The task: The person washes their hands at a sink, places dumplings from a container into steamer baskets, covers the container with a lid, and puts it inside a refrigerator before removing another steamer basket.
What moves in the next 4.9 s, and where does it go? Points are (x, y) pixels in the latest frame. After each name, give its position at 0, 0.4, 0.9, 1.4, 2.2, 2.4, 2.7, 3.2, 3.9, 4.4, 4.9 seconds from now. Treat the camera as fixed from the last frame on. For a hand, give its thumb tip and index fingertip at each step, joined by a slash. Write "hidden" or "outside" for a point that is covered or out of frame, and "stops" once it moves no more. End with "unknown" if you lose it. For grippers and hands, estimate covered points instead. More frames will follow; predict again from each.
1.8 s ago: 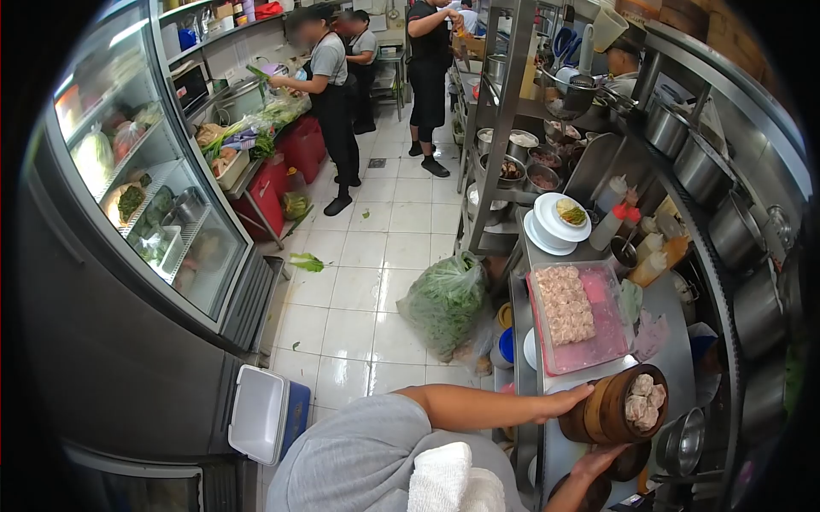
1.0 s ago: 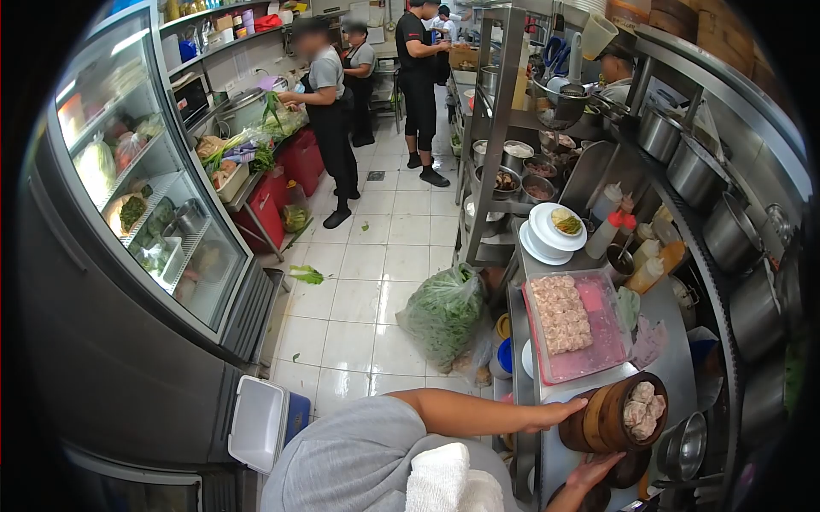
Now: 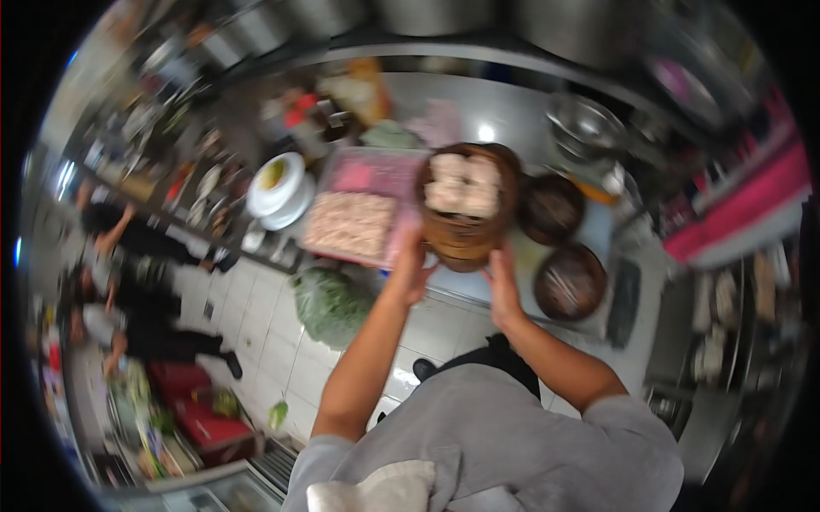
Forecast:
stack of bamboo steamers with dumplings: (466, 205) (453, 207) (466, 202) (470, 187) (478, 150) stops
lined bamboo steamer basket: (502, 164) (502, 164) (523, 151) (545, 137) (488, 271) (481, 259) (482, 247) (476, 257) (476, 257) (476, 257) hidden
dark bamboo steamer basket: (551, 207) (554, 203) (549, 207) (548, 208) (548, 208) (548, 208) (548, 208) (543, 206) (526, 207) (526, 207) hidden
left hand: (413, 222)/(428, 220) (437, 247)/(443, 242) (435, 263)/(444, 258) (426, 237)/(448, 228) (423, 173)/(444, 181) (436, 183)/(442, 183) (432, 252)/(437, 251) (391, 319)/(394, 309) (321, 372)/(316, 357) (307, 373)/(299, 366) (303, 319)/(296, 313)
right hand: (498, 251)/(504, 238) (544, 207)/(547, 193) (493, 189)/(493, 167) (570, 179)/(566, 160) (524, 305)/(515, 288) (506, 290)/(497, 276) (514, 268)/(512, 249) (505, 234)/(515, 209) (342, 328)/(339, 302) (340, 190)/(342, 183) (276, 239)/(271, 230)

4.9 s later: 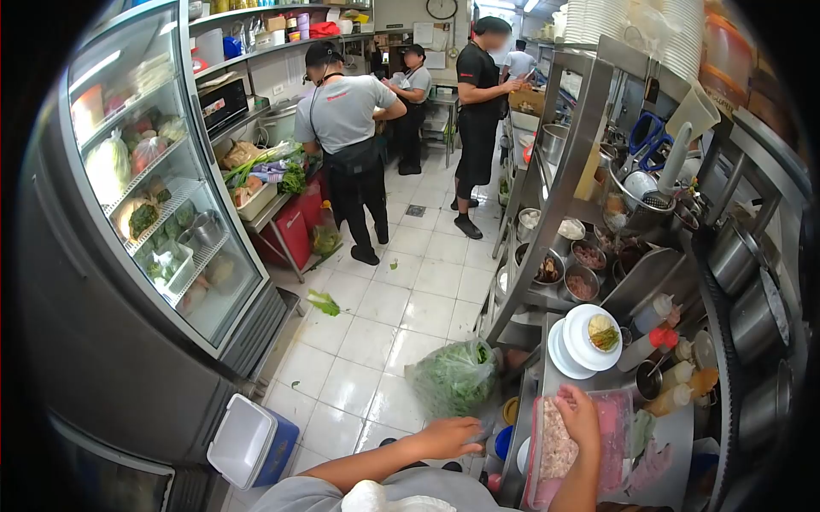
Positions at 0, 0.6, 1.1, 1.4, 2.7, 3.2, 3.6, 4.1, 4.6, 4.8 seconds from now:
left hand: (476, 444)/(478, 427) (510, 450)/(544, 434) (516, 447)/(549, 432) (512, 450)/(546, 434) stops
right hand: (558, 400)/(564, 386) (574, 475)/(573, 473) (577, 470)/(568, 470) (575, 473)/(568, 472) (569, 471)/(562, 466) (569, 468)/(563, 464) (571, 468)/(562, 465) (573, 468)/(566, 466) (567, 475)/(562, 471) (567, 462)/(562, 461)

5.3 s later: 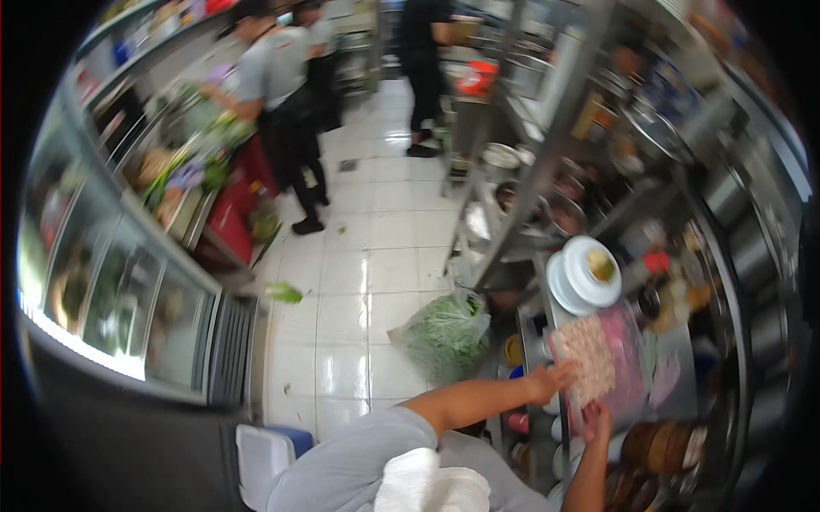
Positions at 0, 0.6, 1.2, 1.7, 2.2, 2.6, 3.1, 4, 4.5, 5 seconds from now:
left hand: (542, 398)/(575, 373) (552, 400)/(583, 373) (554, 393)/(582, 368) (567, 386)/(590, 355) (507, 382)/(510, 348) (498, 403)/(511, 379) (395, 408)/(404, 402) (580, 381)/(604, 358) (587, 377)/(604, 347) (581, 372)/(596, 337)
right hand: (599, 398)/(592, 396) (609, 397)/(595, 397) (612, 392)/(594, 392) (618, 389)/(602, 388) (600, 408)/(604, 399) (549, 448)/(554, 439) (527, 475)/(533, 464) (608, 390)/(603, 391) (618, 390)/(600, 391) (609, 394)/(596, 393)

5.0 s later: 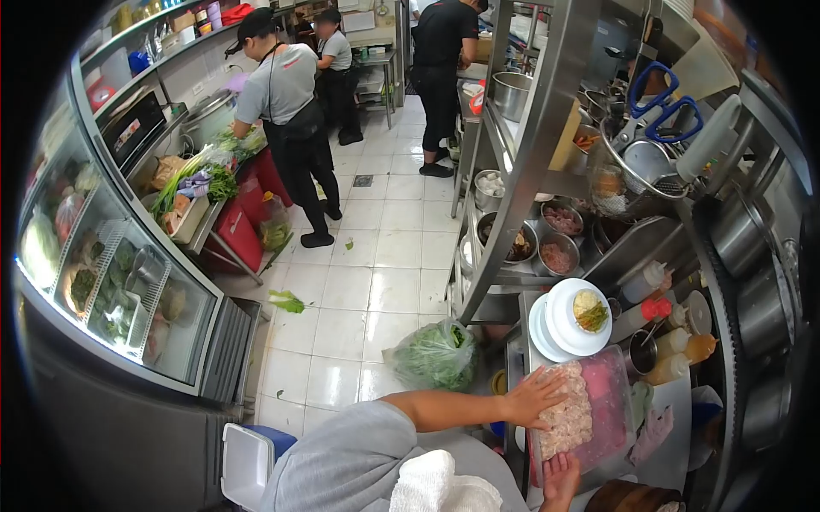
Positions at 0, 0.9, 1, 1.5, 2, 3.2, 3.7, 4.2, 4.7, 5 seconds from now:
large block of raw dumplings: (562, 410) (564, 403) (562, 404) (560, 403) (560, 402) (560, 391) stops
clump of four raw dumplings: hidden hidden hidden hidden hidden (596, 448) (580, 451) (594, 472) (580, 464) (570, 458)
right hand: (578, 451)/(567, 447) (593, 424)/(579, 414) (589, 421)/(577, 413) (580, 423)/(577, 415) (579, 424)/(575, 416) (616, 459)/(610, 441) (598, 457)/(598, 443) (611, 476)/(610, 465) (589, 464)/(596, 459) (577, 497)/(570, 489)

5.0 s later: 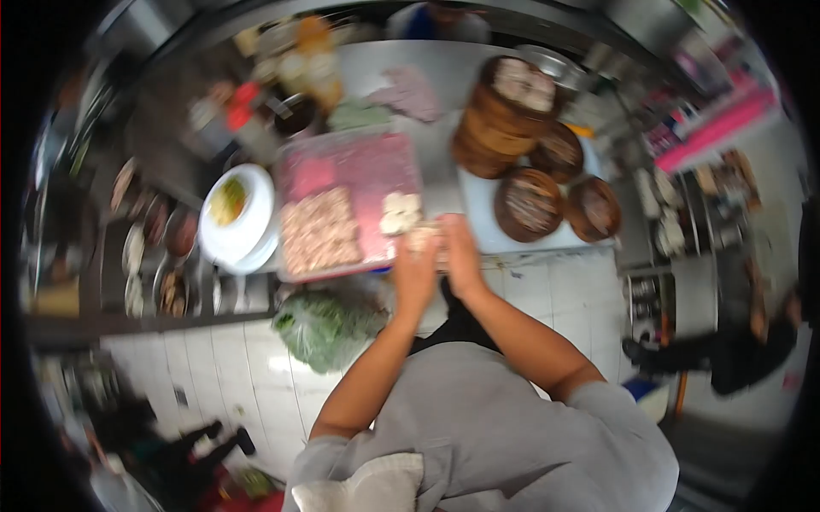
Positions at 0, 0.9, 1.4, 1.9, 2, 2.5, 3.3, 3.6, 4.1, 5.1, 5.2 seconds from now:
raw dumpling: hidden hidden (524, 238) (534, 244) (529, 253) (512, 242) (516, 255) (499, 235) (531, 186) stops
raw dumpling: hidden hidden (523, 217) (547, 237) (543, 245) (534, 235) (539, 247) (580, 204) (555, 194) (543, 196) (543, 196)
raw dumpling: hidden hidden (514, 220) (392, 227) (386, 211) (385, 230) (385, 230) (385, 230) (385, 230) (372, 234) (378, 235)
raw dumpling: hidden hidden (527, 242) (404, 246) (396, 232) (399, 245) (399, 245) (399, 245) (399, 245) (383, 249) (386, 248)
left hand: (434, 233)/(424, 226) (547, 221)/(535, 214) (517, 218)/(516, 208) (399, 222)/(388, 221) (394, 211)/(379, 212) (538, 249)/(519, 222) (528, 251)/(524, 237) (521, 236)/(511, 214) (538, 191)/(543, 169) (370, 263)/(339, 245) (375, 270)/(345, 253)
right hand: (449, 215)/(437, 221) (554, 192)/(531, 205) (544, 185)/(521, 207) (551, 246)/(531, 223) (547, 257)/(529, 233) (544, 246)/(526, 225) (554, 244)/(536, 236) (589, 205)/(578, 190) (563, 198)/(565, 180) (396, 234)/(379, 227) (382, 239)/(365, 241)

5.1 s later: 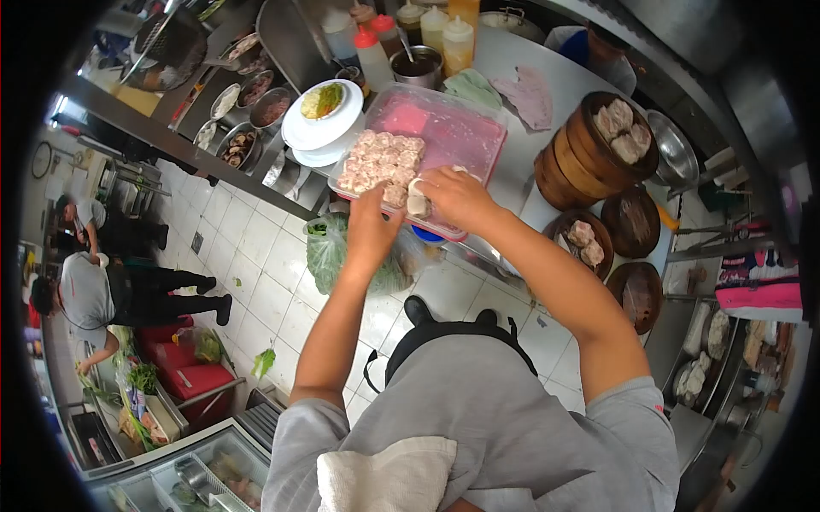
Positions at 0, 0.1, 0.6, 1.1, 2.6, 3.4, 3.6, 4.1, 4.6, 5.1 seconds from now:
clump of four raw dumplings: (461, 173) (461, 173) (461, 173) (461, 173) (461, 173) (461, 173) (455, 185) (438, 190) (458, 178) (453, 205)
raw dumpling: (418, 188) (422, 191) (444, 208) (469, 228) (568, 248) stops
raw dumpling: (418, 205) (421, 205) (440, 209) (497, 236) (581, 268) stops
left hand: (401, 210)/(384, 180) (402, 219)/(385, 190) (413, 236)/(410, 186) (479, 252)/(483, 220) (568, 255)/(589, 233) (475, 231)/(474, 203) (450, 203)/(438, 186) (402, 183)/(437, 183) (448, 188)/(435, 182) (451, 187)/(455, 190)
right hand: (438, 200)/(426, 185) (427, 200)/(412, 193) (423, 204)/(415, 197) (493, 250)/(497, 228) (583, 276)/(601, 259) (529, 249)/(539, 229) (461, 198)/(467, 164) (449, 206)/(433, 173) (468, 166)/(471, 170) (452, 176)/(463, 188)

